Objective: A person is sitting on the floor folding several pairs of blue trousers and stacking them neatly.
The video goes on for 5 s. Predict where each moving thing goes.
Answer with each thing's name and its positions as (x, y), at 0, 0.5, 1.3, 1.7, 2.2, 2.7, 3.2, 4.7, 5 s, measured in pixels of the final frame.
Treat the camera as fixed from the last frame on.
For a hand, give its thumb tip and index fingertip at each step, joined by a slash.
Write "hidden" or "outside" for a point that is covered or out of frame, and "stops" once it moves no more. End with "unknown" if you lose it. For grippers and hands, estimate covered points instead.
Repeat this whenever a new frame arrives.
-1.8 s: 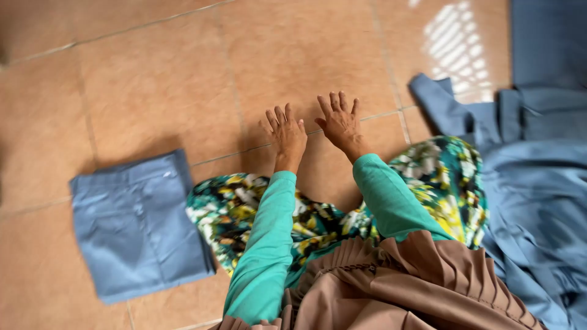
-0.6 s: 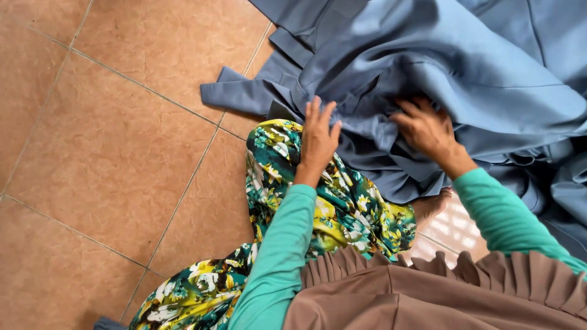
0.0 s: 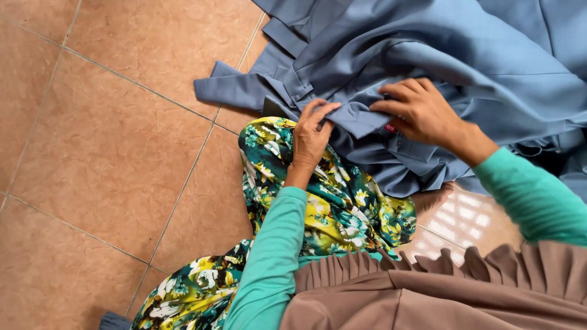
blue trousers: (449, 60) (440, 62) (388, 92) (350, 83) (240, 84) (174, 158) (166, 161) (124, 219) (41, 255)
left hand: (332, 118)/(338, 105) (328, 106)/(307, 84) (252, 89)/(256, 85) (193, 107)/(196, 115) (158, 191)/(160, 185) (128, 286)/(114, 277) (151, 213)/(172, 209) (139, 247)/(157, 233) (53, 271)/(58, 254)
right hand: (388, 121)/(372, 106) (431, 135)/(410, 129) (267, 103)/(274, 100) (316, 126)/(315, 123) (221, 126)/(217, 119) (202, 193)/(202, 194) (205, 192)/(207, 192) (199, 110)/(199, 110) (168, 81)/(156, 90)

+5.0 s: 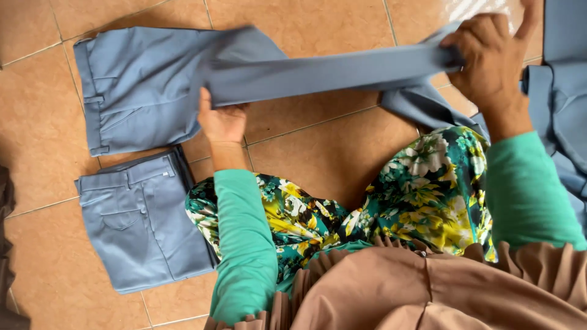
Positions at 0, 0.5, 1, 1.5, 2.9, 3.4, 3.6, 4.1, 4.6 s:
blue trousers: (248, 75) (243, 102) (241, 100) (240, 100) (251, 84) (251, 96) (253, 101) (252, 99) (330, 81)
left hand: (205, 88)/(216, 79) (192, 138)/(188, 156) (259, 151)/(235, 156) (272, 153)/(262, 147) (195, 88)/(199, 84) (235, 127)/(229, 130) (242, 133)/(235, 144) (242, 136)/(219, 128) (350, 113)/(345, 101)
right hand: (463, 43)/(450, 41) (378, 113)/(387, 103) (376, 124)/(389, 111) (373, 133)/(393, 110) (402, 79)/(393, 44) (394, 119)/(394, 93) (391, 128)/(392, 108) (373, 115)/(391, 109) (522, 50)/(512, 24)

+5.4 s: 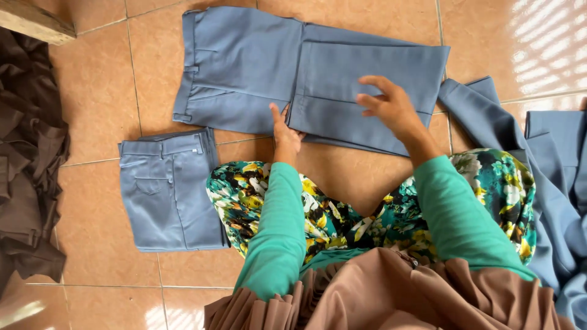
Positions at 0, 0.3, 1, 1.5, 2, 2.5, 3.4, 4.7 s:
blue trousers: (312, 84) (307, 85) (393, 91) (360, 89) (351, 93) (328, 109) (351, 87) (346, 89)
left hand: (270, 100)/(290, 101) (295, 118)/(286, 106) (404, 137)/(407, 127) (297, 114)/(293, 117) (301, 139)/(276, 126) (288, 149)/(285, 160) (338, 141)/(338, 134) (326, 143)/(314, 146)
right hand: (357, 96)/(362, 81) (422, 121)/(441, 103) (471, 72)/(477, 52) (349, 135)/(356, 113) (361, 167)/(375, 128) (371, 165)/(367, 129) (387, 144)/(413, 126) (370, 164)/(372, 157)

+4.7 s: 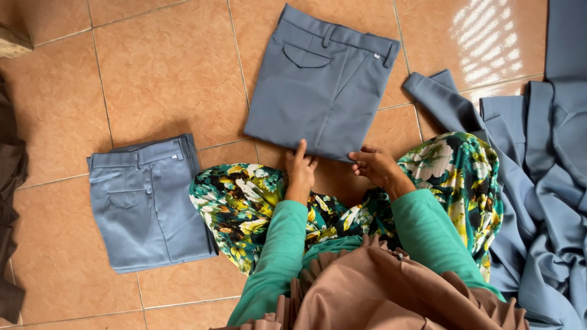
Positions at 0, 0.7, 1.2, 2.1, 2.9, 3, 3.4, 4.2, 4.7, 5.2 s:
blue trousers: (321, 87) (291, 118) (105, 176) (139, 197) (143, 204) stops
left hand: (307, 140)/(294, 144) (261, 150)/(251, 138) (116, 244)/(102, 240) (155, 230)/(116, 245) (185, 144)/(155, 138) (200, 137)/(171, 127) (240, 121)/(218, 108) (428, 112)/(428, 85) (547, 203)/(562, 177) (564, 166)/(544, 151)
right hand: (350, 157)/(351, 150) (361, 81)/(365, 81) (136, 89)/(133, 70) (180, 143)/(162, 126) (197, 138)/(180, 117) (211, 132)/(201, 108) (248, 120)/(246, 94) (432, 111)/(455, 90) outside (521, 179)/(524, 166)

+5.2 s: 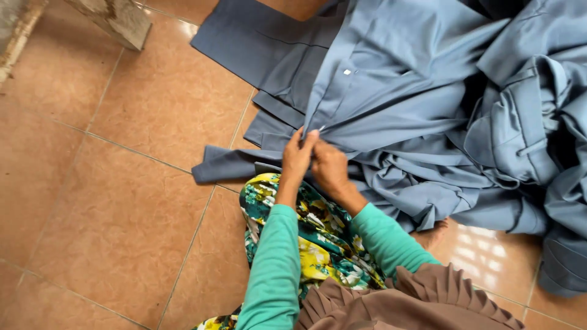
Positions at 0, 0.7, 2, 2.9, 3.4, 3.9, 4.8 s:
blue trousers: (413, 78) (352, 116) (321, 123) (214, 174) (199, 197) (162, 258) (82, 308)
left hand: (316, 130)/(307, 125) (215, 162)/(196, 158) (207, 161)/(217, 169) outside (169, 275)/(188, 273) outside outside
right hand: (317, 154)/(309, 145) (257, 101)/(253, 97) (222, 182)/(224, 182) (209, 237)/(209, 232) (192, 276)/(194, 271) (214, 247)/(216, 248) (184, 182)/(179, 187)

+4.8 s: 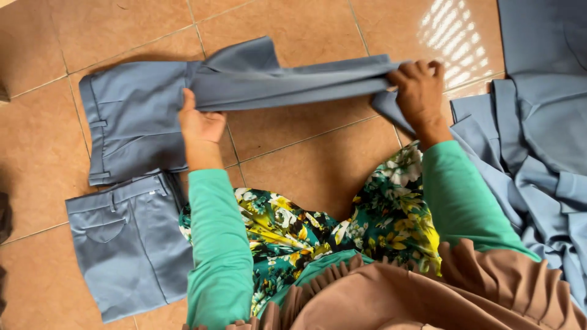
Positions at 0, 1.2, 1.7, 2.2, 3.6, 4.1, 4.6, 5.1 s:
blue trousers: (234, 90) (235, 117) (236, 118) (239, 119) (299, 111) (270, 115) (262, 117) (325, 108)
left hand: (188, 86)/(198, 83) (235, 154)/(223, 149) (232, 157)/(232, 150) (244, 162)/(242, 157) (328, 129)/(327, 124) (260, 142)/(249, 136) (258, 153)/(253, 144) (331, 169)/(334, 145)
right hand: (400, 80)/(392, 79) (372, 137)/(379, 129) (388, 143)/(388, 140) (375, 132)/(395, 123) (368, 73)/(378, 60) (359, 115)/(361, 100) (361, 139)/(371, 118) (421, 106)/(418, 91)

